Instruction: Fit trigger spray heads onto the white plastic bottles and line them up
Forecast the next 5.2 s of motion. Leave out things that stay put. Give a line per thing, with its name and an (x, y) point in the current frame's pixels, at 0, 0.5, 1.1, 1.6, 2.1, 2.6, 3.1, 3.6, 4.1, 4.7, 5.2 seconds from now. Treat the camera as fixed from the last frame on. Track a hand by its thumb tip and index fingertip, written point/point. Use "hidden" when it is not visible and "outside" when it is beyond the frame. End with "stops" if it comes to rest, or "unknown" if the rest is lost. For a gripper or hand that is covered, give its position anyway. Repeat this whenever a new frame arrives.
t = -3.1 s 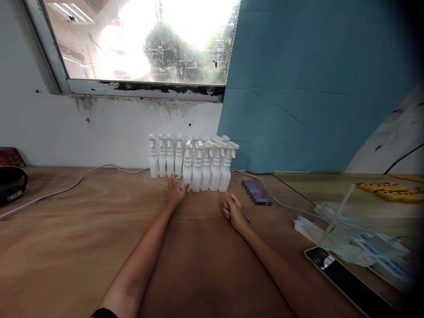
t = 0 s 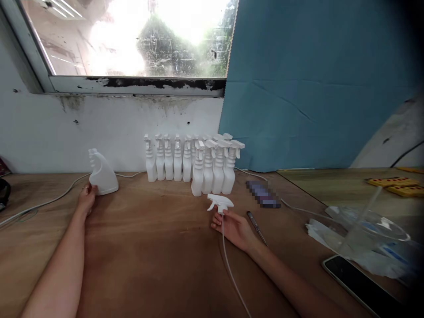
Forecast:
white trigger spray head: (220, 202) (214, 202) (199, 217) (200, 229) (188, 224) (184, 229) (186, 229) (187, 230) (190, 233) (191, 242) (186, 236)
thin screwdriver: (256, 227) (256, 227) (256, 227) (256, 227) (256, 227) (256, 227) (228, 220) (220, 232) (217, 249) (224, 238) (215, 242)
thin plastic dip tube: (231, 271) (225, 255) (250, 281) (269, 281) (285, 281) (282, 249) (304, 265) stops
right hand: (222, 210)/(217, 209) (219, 213)/(219, 215) (205, 221)/(204, 225) (200, 236)/(199, 235) (230, 206)/(230, 201) (249, 207)/(255, 213) (227, 215)/(229, 214) (219, 231)/(210, 228) (211, 246)/(201, 242) (216, 234)/(210, 240) (211, 236)/(201, 238)

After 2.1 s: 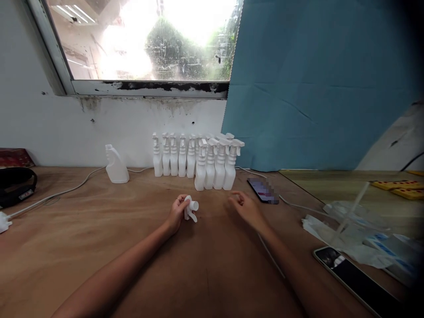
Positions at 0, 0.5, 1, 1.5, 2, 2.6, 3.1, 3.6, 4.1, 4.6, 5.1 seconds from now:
white trigger spray head: (191, 208) (187, 211) (189, 211) (190, 212) (192, 213) (193, 219) (189, 213) (191, 213) (195, 213) (202, 220) (200, 223)
thin screwdriver: (255, 222) (255, 222) (226, 208) (219, 216) (215, 230) (221, 221) (213, 223) (211, 231) (229, 215) (233, 209) (232, 208)
thin plastic dip tube: (270, 254) (274, 234) (283, 235) stops
left hand: (190, 200)/(189, 200) (190, 199)/(188, 203) (191, 200)/(189, 204) (191, 199)/(189, 204) (195, 202)/(191, 208) (199, 208)/(195, 211) (192, 200)/(190, 205) (192, 200)/(190, 208) (195, 209)/(192, 199) (201, 204)/(198, 197) (198, 185)/(194, 177)
right hand: (230, 199)/(230, 195) (248, 201)/(254, 207) (226, 205)/(228, 204) (218, 217)/(210, 214) (211, 229)/(202, 225) (215, 220)/(210, 224) (210, 220)/(201, 222) (204, 232)/(196, 222) (221, 211)/(213, 213) (236, 197)/(225, 211) (238, 197)/(224, 204)

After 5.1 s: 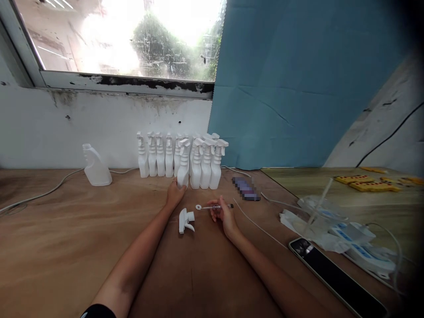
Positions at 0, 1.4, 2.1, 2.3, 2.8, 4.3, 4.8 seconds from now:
white plastic bottle: (183, 171) (187, 210) (197, 209) (197, 209) (181, 226) (86, 172) (84, 177)
white trigger spray head: (185, 143) (229, 190) (225, 190) (225, 189) (223, 195) (219, 189) (216, 190)
thin plastic dip tube: hidden hidden hidden hidden hidden (229, 241) (244, 238)
left hand: (185, 185)/(181, 177) (174, 190)/(179, 202) (196, 236)/(198, 193) (195, 232)/(197, 197) (188, 226)/(194, 219) (106, 182)/(71, 174) (159, 201)/(159, 195)
right hand: (222, 196)/(209, 203) (224, 195)/(223, 191) (221, 196)/(220, 191) (222, 196)/(222, 192) (219, 201)/(220, 195) stops

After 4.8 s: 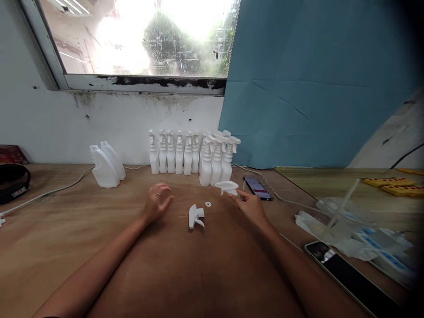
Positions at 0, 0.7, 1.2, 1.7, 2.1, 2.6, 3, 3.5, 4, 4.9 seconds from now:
white trigger spray head: (195, 216) (187, 198) stops
white trigger spray head: (227, 187) (230, 189) (191, 214) (185, 213) (185, 212) (188, 214) (186, 218) (184, 215) (169, 199) (176, 203)
thin screwdriver: hidden hidden hidden (216, 211) (215, 218) (216, 223) (216, 220) (205, 233) (226, 209) (231, 203)
thin plastic dip tube: (256, 236) (281, 234) (268, 234) stops
left hand: (171, 196)/(170, 191) (195, 216)/(201, 208) (193, 205)/(195, 205) (188, 200)/(187, 207) (188, 200)/(188, 207) (194, 204)/(191, 208) (194, 205)/(192, 212) (187, 200)/(189, 208) (172, 190)/(171, 194) (214, 180)/(203, 168)
right hand: (230, 193)/(230, 191) (233, 193)/(234, 186) (195, 231)/(201, 214) (214, 209)/(206, 209) (210, 216)/(205, 217) (209, 219)/(203, 229) (212, 218)/(208, 227) (198, 233)/(188, 227) (221, 202)/(212, 206) (236, 193)/(221, 201)

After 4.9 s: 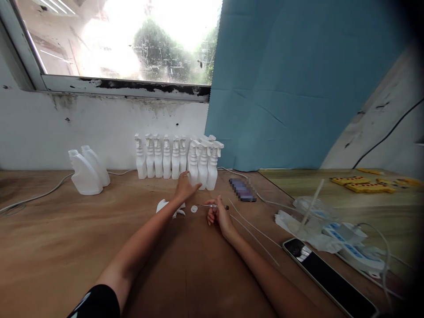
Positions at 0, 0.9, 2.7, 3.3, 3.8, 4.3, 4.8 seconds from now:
white plastic bottle: (193, 172) (176, 225) (149, 218) (118, 178) (116, 174) (116, 168) (114, 170)
white trigger spray head: (195, 144) (215, 196) (276, 179) (229, 185) (213, 193) (208, 195) (218, 191)
thin screwdriver: (215, 206) hidden (259, 179) (228, 191) (207, 199) (201, 202) (231, 200)
thin plastic dip tube: hidden hidden (249, 187) (226, 234) (220, 245) (218, 250) (233, 243)
left hand: (200, 184)/(190, 172) (176, 205)/(183, 205) (144, 197)/(160, 203) (133, 185)/(109, 176) (129, 184)/(106, 178) (129, 178)/(105, 173) (136, 185)/(129, 179)
right hand: (219, 196)/(206, 205) (213, 201)/(206, 199) (282, 186)/(274, 179) (235, 190)/(228, 189) (218, 199)/(213, 198) (213, 201)/(207, 201) (218, 196)/(218, 197)

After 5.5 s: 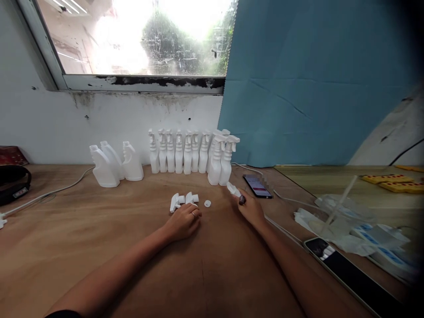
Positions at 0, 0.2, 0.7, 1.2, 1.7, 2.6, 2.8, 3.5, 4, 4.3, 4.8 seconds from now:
white trigger spray head: (233, 189) (233, 187) (204, 208) (192, 205) (189, 203) (190, 213) (189, 214) (175, 201) (169, 194) stops
thin screwdriver: (242, 200) (240, 199) (217, 208) (222, 212) (214, 224) (219, 219) (217, 218) (225, 213) (233, 206) (231, 205) (240, 203)
thin plastic dip tube: (282, 230) (277, 226) (269, 221) stops
left hand: (198, 219)/(202, 218) (196, 215)/(200, 212) (199, 207)/(199, 203) (192, 211)/(192, 196) (191, 201)/(188, 203) (196, 208)/(193, 206) (192, 204)/(190, 210) unknown
right hand: (235, 196)/(234, 187) (237, 195)/(234, 185) (212, 211)/(204, 201) (216, 210)/(212, 195) (209, 221)/(202, 217) (210, 214)/(210, 219) (208, 214)/(206, 219) (216, 208)/(207, 204) (227, 196)/(218, 199) (232, 194)/(220, 197) (238, 192)/(226, 201)

